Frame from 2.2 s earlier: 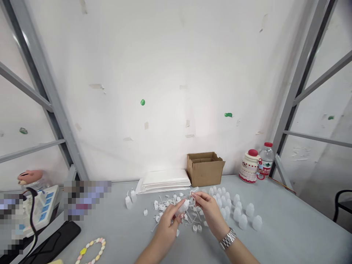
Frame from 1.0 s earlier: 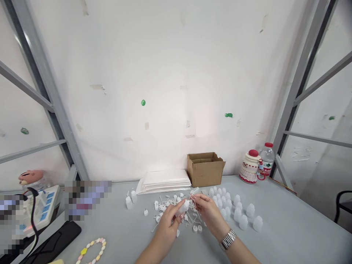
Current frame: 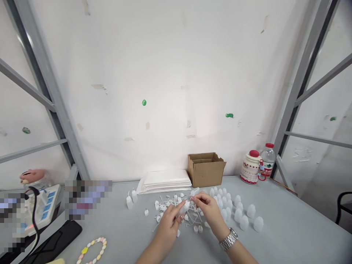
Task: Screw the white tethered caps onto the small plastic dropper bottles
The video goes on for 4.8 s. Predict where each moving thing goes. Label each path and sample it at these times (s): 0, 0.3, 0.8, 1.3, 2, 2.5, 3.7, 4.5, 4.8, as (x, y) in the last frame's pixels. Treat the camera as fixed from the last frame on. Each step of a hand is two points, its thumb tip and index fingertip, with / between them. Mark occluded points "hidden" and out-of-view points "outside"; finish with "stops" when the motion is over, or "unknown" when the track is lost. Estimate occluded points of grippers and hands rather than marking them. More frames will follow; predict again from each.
small dropper bottle with white cap: (185, 207) (185, 208) (173, 205) (113, 198) (121, 201) stops
small translucent dropper bottle: hidden hidden hidden hidden hidden hidden (186, 204) (180, 210) (180, 210)
left hand: (183, 213)/(186, 201) (181, 213)/(185, 201) (176, 204)/(177, 200) (117, 197)/(115, 197) (121, 205)/(121, 196) (155, 194)/(155, 189) (168, 199)/(168, 201) (176, 202)/(178, 202) (176, 202)/(178, 202)
right hand: (191, 196)/(192, 203) (191, 197)/(192, 204) (190, 200)/(188, 193) (191, 197)/(189, 191) (199, 190)/(196, 185) (195, 195)/(192, 187) (185, 204)/(184, 203) (179, 213)/(179, 213) (180, 213)/(179, 212)

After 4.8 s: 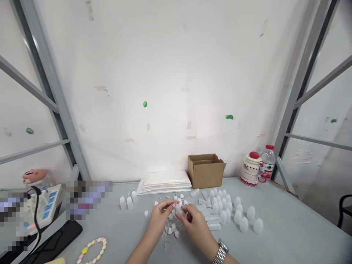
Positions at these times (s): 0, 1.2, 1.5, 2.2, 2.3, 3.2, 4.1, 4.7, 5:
small translucent dropper bottle: (179, 211) (186, 201) (186, 202) (185, 203) (185, 203) (181, 208) (179, 212) (182, 211) (182, 210)
white tethered cap: hidden hidden hidden hidden (172, 216) (171, 201) (175, 207) (178, 206) (178, 204)
left hand: (176, 203)/(178, 203) (176, 213)/(175, 213) (168, 209)/(173, 210) (169, 218)/(175, 220) (170, 218)/(175, 221) (173, 202)/(169, 196) (175, 202)/(177, 203) (177, 205)/(181, 201) (175, 206)/(179, 200)
right hand: (179, 214)/(179, 213) (186, 204)/(185, 202) (186, 205)/(185, 203) (184, 206)/(184, 205) (184, 206)/(184, 206) (182, 212)/(180, 210) (179, 215)/(177, 215) (182, 214)/(181, 214) (182, 213)/(181, 213)

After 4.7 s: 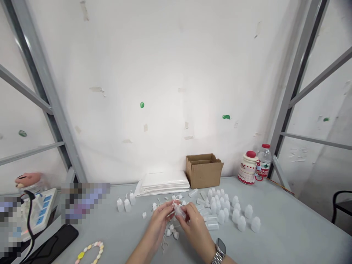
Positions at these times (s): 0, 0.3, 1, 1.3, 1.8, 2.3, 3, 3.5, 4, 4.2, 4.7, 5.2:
right hand: (181, 214)/(179, 215) (181, 213)/(179, 214) (178, 216)/(181, 218) (177, 216)/(181, 218) (178, 214)/(181, 219) (179, 212)/(180, 216) (175, 215)/(178, 217) (176, 212)/(175, 212) (178, 216)/(179, 216) (175, 217)/(178, 218) (176, 216)/(174, 217) (177, 217)/(174, 222)

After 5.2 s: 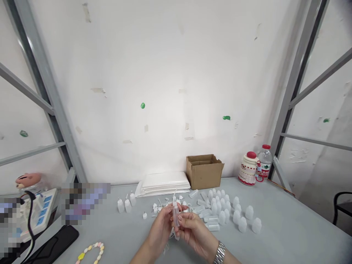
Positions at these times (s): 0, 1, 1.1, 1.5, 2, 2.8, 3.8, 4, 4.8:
left hand: (174, 207)/(183, 206) (173, 200)/(181, 201) (170, 199)/(178, 199) (173, 202)/(178, 198) (173, 206)/(180, 200) (174, 211)/(176, 205) (174, 205)/(180, 196) (174, 206)/(180, 198) (175, 203)/(180, 200)
right hand: (178, 218)/(175, 223) (177, 216)/(176, 217) (175, 216)/(177, 216) (175, 217)/(171, 220) (173, 218)/(178, 216) (175, 219)/(179, 219) (175, 216)/(176, 215) (175, 215)/(177, 216) (176, 216)/(175, 220)

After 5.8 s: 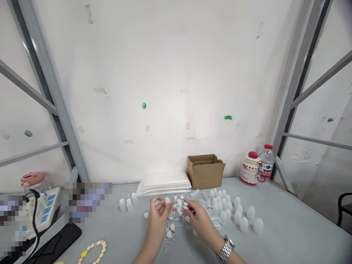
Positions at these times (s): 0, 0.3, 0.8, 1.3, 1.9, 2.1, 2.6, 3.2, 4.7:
small translucent dropper bottle: (165, 203) (173, 210) (175, 217) (175, 214) (175, 214) (174, 213) (175, 212) (174, 216) (178, 214)
white tethered cap: (185, 204) (187, 202) (183, 210) (181, 212) (181, 212) (181, 211) (183, 211) (177, 210) (183, 212)
left hand: (172, 200)/(163, 201) (181, 211)/(171, 207) (182, 218)/(175, 216) (178, 216)/(179, 211) (175, 215)/(179, 208) (177, 214)/(177, 205) (180, 214)/(181, 196) (174, 205)/(178, 202) (177, 205)/(174, 218)
right hand: (186, 208)/(182, 201) (188, 201)/(185, 197) (182, 208)/(180, 209) (184, 211)/(183, 214) (185, 213)/(179, 213) (185, 211)/(180, 211) (185, 211)/(181, 212) (180, 218)/(176, 218) (187, 214)/(183, 215)

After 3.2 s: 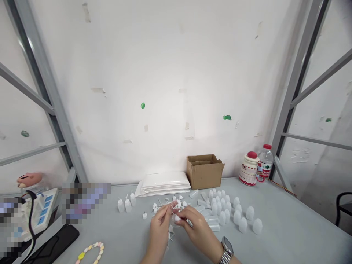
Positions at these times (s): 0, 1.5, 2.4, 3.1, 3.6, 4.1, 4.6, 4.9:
left hand: (173, 206)/(177, 203) (176, 206)/(173, 219) (177, 208)/(177, 218) (178, 210)/(177, 219) (177, 211)/(177, 220) (170, 199)/(172, 220) (168, 198)/(171, 218) (173, 200)/(175, 220)
right hand: (179, 219)/(175, 219) (186, 215)/(182, 216) (183, 210)/(184, 220) (184, 204)/(185, 218) (181, 208)/(185, 226) (191, 196)/(188, 199) (187, 200)/(189, 208) (186, 201)/(190, 212)

